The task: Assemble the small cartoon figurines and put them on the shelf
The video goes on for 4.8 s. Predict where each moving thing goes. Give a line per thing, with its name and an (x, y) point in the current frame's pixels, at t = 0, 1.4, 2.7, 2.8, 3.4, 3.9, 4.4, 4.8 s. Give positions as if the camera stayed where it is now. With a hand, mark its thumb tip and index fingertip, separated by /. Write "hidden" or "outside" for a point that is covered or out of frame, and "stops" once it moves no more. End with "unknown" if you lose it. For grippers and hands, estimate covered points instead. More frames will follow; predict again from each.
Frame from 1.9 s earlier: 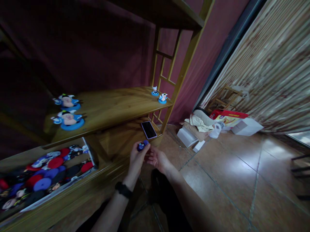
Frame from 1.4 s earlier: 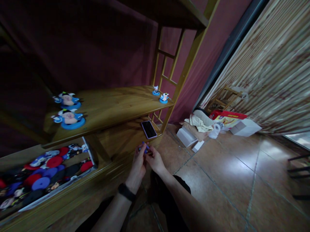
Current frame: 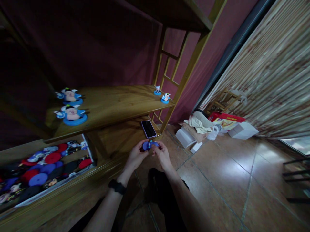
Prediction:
left hand: (149, 152)/(150, 141) (151, 150)/(149, 141) (148, 148)/(148, 147) (148, 148)/(147, 147) (148, 148)/(147, 147) (148, 149)/(147, 148) (147, 149)/(146, 147) (146, 149)/(145, 146)

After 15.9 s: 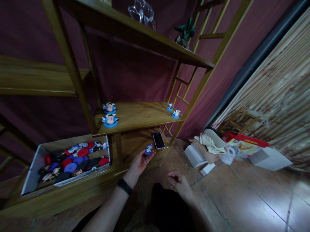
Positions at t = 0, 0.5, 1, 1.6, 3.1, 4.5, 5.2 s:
small cartoon figurine with purple base: (149, 150) (153, 152) (156, 154) (155, 153) (154, 156) stops
left hand: (146, 151)/(149, 149) (150, 153)/(151, 151) (155, 157)/(154, 149) (152, 154)/(152, 151) (155, 157)/(154, 155) stops

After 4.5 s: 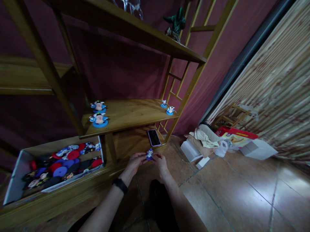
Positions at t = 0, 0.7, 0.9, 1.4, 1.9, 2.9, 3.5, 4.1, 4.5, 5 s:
small cartoon figurine with purple base: (150, 155) (150, 155) (149, 155) (149, 154) (149, 154) (150, 154) (151, 155) (151, 148) (132, 114) (123, 113)
left hand: (149, 156)/(149, 154) (150, 156)/(148, 155) (149, 156)/(147, 154) (148, 156)/(146, 154) (148, 156)/(147, 154) (148, 158)/(147, 152) (148, 159)/(148, 153) (144, 152)/(145, 149) (140, 149)/(142, 147) (139, 147)/(141, 146)
right hand: (153, 155)/(153, 156) (153, 156)/(153, 156) (152, 156)/(153, 156) (153, 154)/(153, 155) (152, 155)/(153, 155) (149, 156)/(150, 154) (149, 157)/(151, 156) (150, 149)/(151, 146) (129, 114)/(133, 111) (120, 115)/(122, 111)

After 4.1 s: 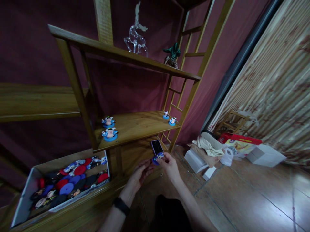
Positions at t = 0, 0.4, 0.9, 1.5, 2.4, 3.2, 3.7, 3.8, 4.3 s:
small cartoon figurine with purple base: (158, 159) (140, 126) (131, 126) (130, 129) (128, 130) stops
left hand: (151, 163)/(152, 160) (147, 160)/(149, 158) (145, 158)/(147, 157) (145, 159)/(147, 157) (144, 160)/(145, 158) (143, 161)/(144, 159) (141, 161)/(142, 159) (141, 162)/(142, 159) (144, 169)/(146, 168)
right hand: (157, 159)/(158, 157) (138, 127)/(141, 124) (128, 128)/(130, 124) (129, 131)/(129, 127) (127, 134)/(127, 127) (127, 137)/(127, 124) (134, 136)/(134, 123) (144, 142)/(142, 133) (154, 177)/(151, 176)

